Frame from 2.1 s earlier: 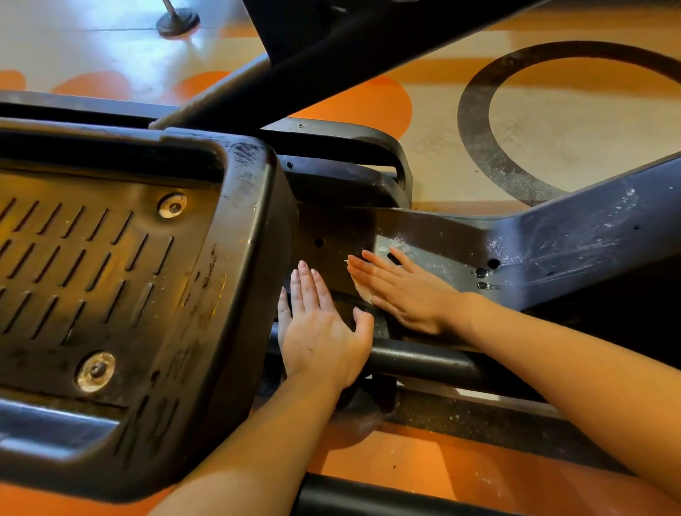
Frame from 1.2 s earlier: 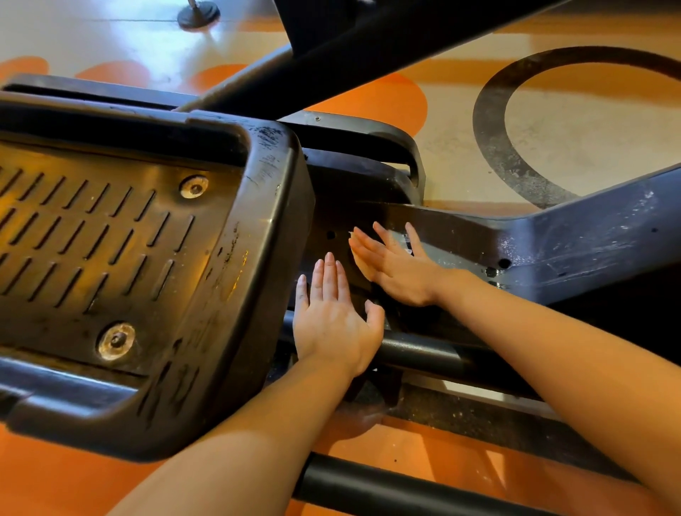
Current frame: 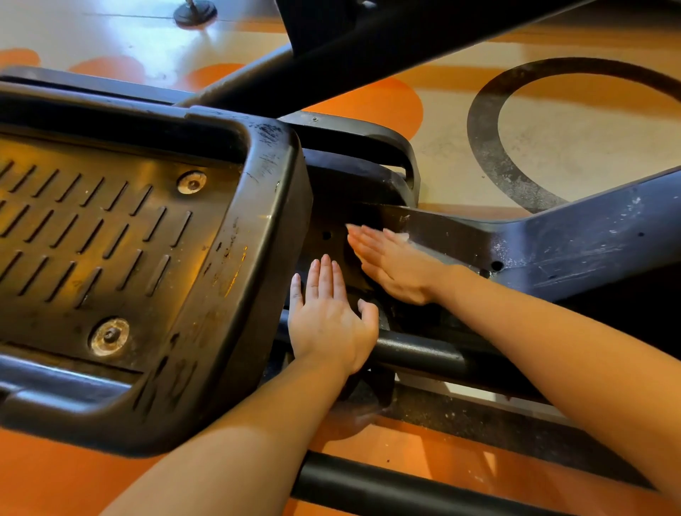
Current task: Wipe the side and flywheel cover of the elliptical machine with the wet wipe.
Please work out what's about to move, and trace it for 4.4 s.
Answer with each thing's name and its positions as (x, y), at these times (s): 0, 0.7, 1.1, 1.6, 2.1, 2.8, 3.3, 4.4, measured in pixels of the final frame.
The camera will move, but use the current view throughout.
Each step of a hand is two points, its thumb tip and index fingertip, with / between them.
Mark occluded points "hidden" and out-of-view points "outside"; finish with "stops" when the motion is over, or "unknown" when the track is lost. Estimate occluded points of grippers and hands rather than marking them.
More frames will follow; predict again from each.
white wet wipe: (396, 240) (413, 273) (430, 225) (443, 274) (452, 242) (476, 257) (511, 243) (524, 260)
left hand: (360, 291)/(331, 251) (361, 290)/(331, 252) (360, 290)/(333, 251) (360, 289)/(332, 253) (366, 290)/(342, 253) (365, 292)/(343, 256) (368, 292)/(344, 257) (368, 290)/(351, 258)
right hand: (363, 262)/(349, 231) (397, 302)/(376, 270) (397, 238)/(394, 208) (419, 302)/(401, 267) (418, 251)/(423, 219) (441, 268)/(473, 232) (468, 261)/(496, 223) (498, 284)/(497, 250)

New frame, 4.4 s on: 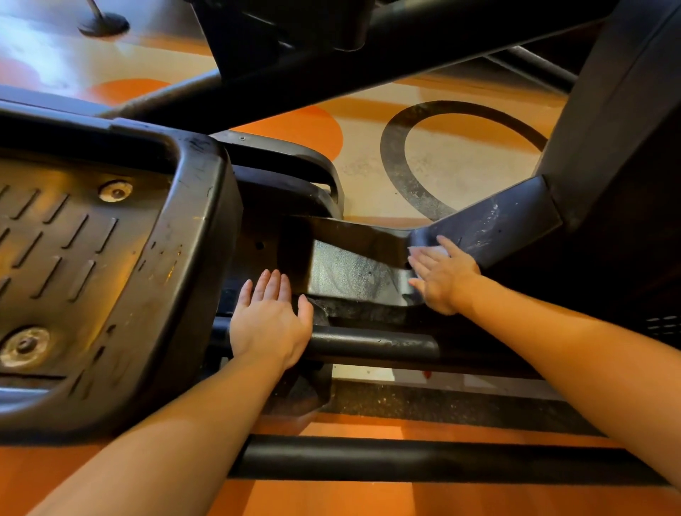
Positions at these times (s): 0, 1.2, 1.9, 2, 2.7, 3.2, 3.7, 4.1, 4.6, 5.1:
white wet wipe: (429, 257) (383, 278) (354, 298) (352, 299) (330, 291) (319, 288) (303, 282) (335, 298) (358, 295) (389, 295)
right hand: (411, 279)/(409, 251) (376, 310)/(352, 266) (372, 302)/(344, 278) (369, 303)/(341, 280) (340, 307)/(318, 271) (326, 307)/(308, 268) (314, 295)/(286, 267) (347, 315)/(322, 280) (370, 316)/(350, 276) (396, 318)/(373, 274)

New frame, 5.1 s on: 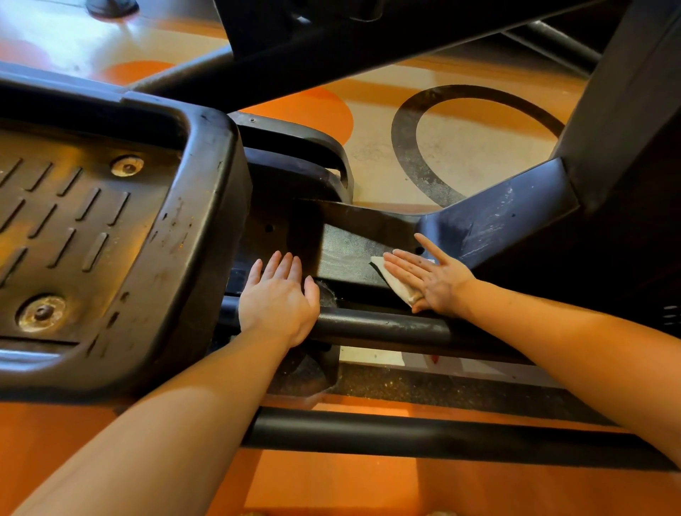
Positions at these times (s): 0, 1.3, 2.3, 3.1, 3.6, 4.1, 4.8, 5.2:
white wet wipe: (398, 280) (397, 270) (439, 265) (471, 246) (475, 242) (510, 202) (488, 230) (513, 200)
left hand: (309, 272)/(297, 247) (308, 271)/(297, 245) (308, 272)/(294, 246) (316, 274)/(308, 247) (338, 289)/(328, 251) (355, 309)/(351, 283) (359, 315)/(354, 284) (356, 317)/(353, 284)
right hand: (404, 303)/(383, 259) (392, 302)/(390, 241) (424, 285)/(418, 243) (449, 267)/(440, 231) (444, 267)/(437, 231) (490, 222)/(503, 190) (461, 242)/(475, 192) (477, 217)/(518, 157)

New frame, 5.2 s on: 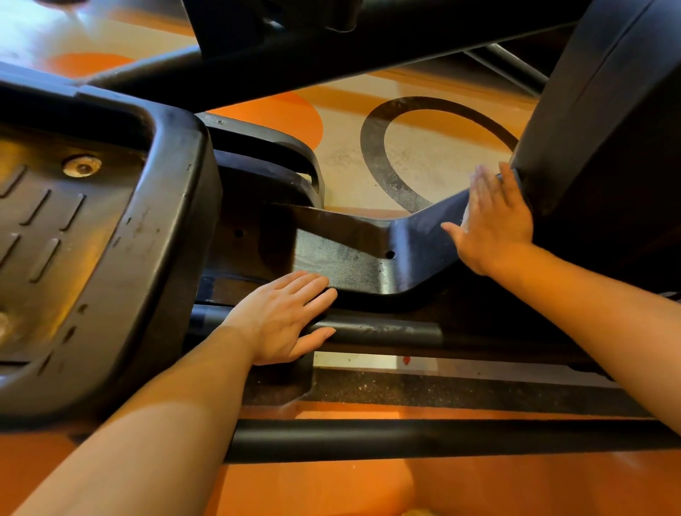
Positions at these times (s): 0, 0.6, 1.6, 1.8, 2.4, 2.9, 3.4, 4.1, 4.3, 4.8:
white wet wipe: (476, 207) (456, 225) (455, 219) (426, 249) (430, 221) (431, 220) (431, 226) (464, 228) (477, 196) (485, 204)
right hand: (443, 222)/(479, 167) (426, 238)/(456, 186) (423, 235)/(454, 183) (400, 265)/(415, 222) (402, 241)/(417, 200) (414, 233)/(421, 199) (416, 238)/(420, 203) (453, 242)/(462, 201) (465, 206)/(483, 164) (471, 216)/(495, 168)

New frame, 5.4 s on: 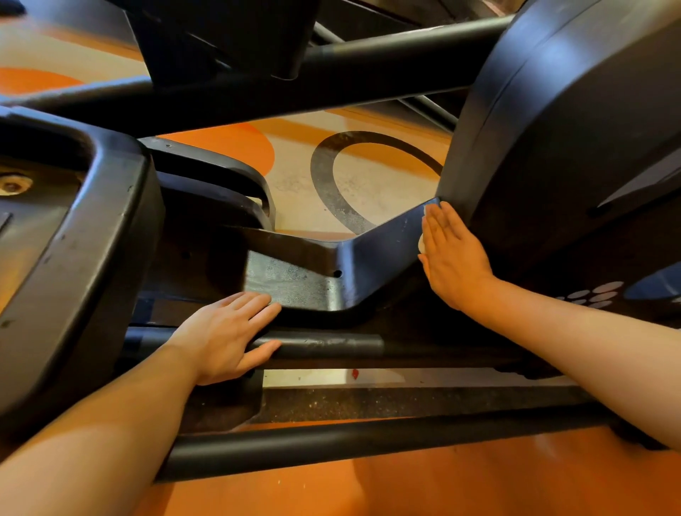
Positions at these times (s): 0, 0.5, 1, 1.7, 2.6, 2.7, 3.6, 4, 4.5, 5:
white wet wipe: (426, 243) hidden hidden hidden (469, 98) (458, 125) (493, 53) (495, 97) (528, 74) (499, 162)
left hand: (280, 331)/(273, 304) (283, 331)/(279, 307) (283, 330)/(283, 309) (284, 328)/(283, 307) (285, 328)/(285, 314) (285, 326)/(283, 313) (290, 329)/(293, 309) (287, 332)/(283, 313) (283, 334)/(279, 312) (284, 334)/(277, 312)
right hand: (418, 254)/(421, 212) (438, 249)/(433, 203) (444, 229)/(431, 176) (443, 220)/(444, 159) (444, 172)/(460, 86) (437, 199)/(452, 118) (460, 119)/(483, 33) (469, 162)/(459, 108) (487, 141)/(479, 79) unknown

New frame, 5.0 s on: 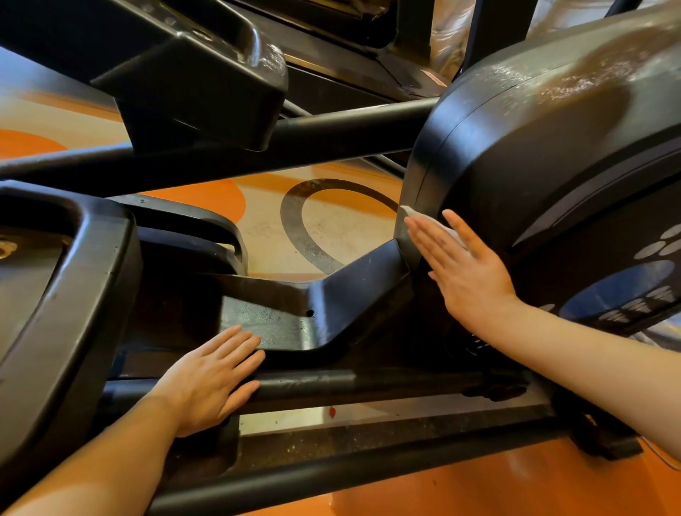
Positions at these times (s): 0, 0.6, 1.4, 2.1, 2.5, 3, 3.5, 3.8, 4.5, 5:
white wet wipe: (437, 211) (426, 274) (482, 222) (538, 151) (483, 183) (480, 109) (455, 109) (429, 174) (401, 279) (447, 290)
left hand: (259, 375)/(252, 354) (260, 375)/(251, 354) (259, 376)/(252, 352) (258, 376)/(251, 355) (258, 377)/(251, 356) (257, 378)/(250, 359) (266, 367)/(257, 351) (275, 352)/(259, 343) (332, 309)/(313, 301) (422, 325)/(379, 300)

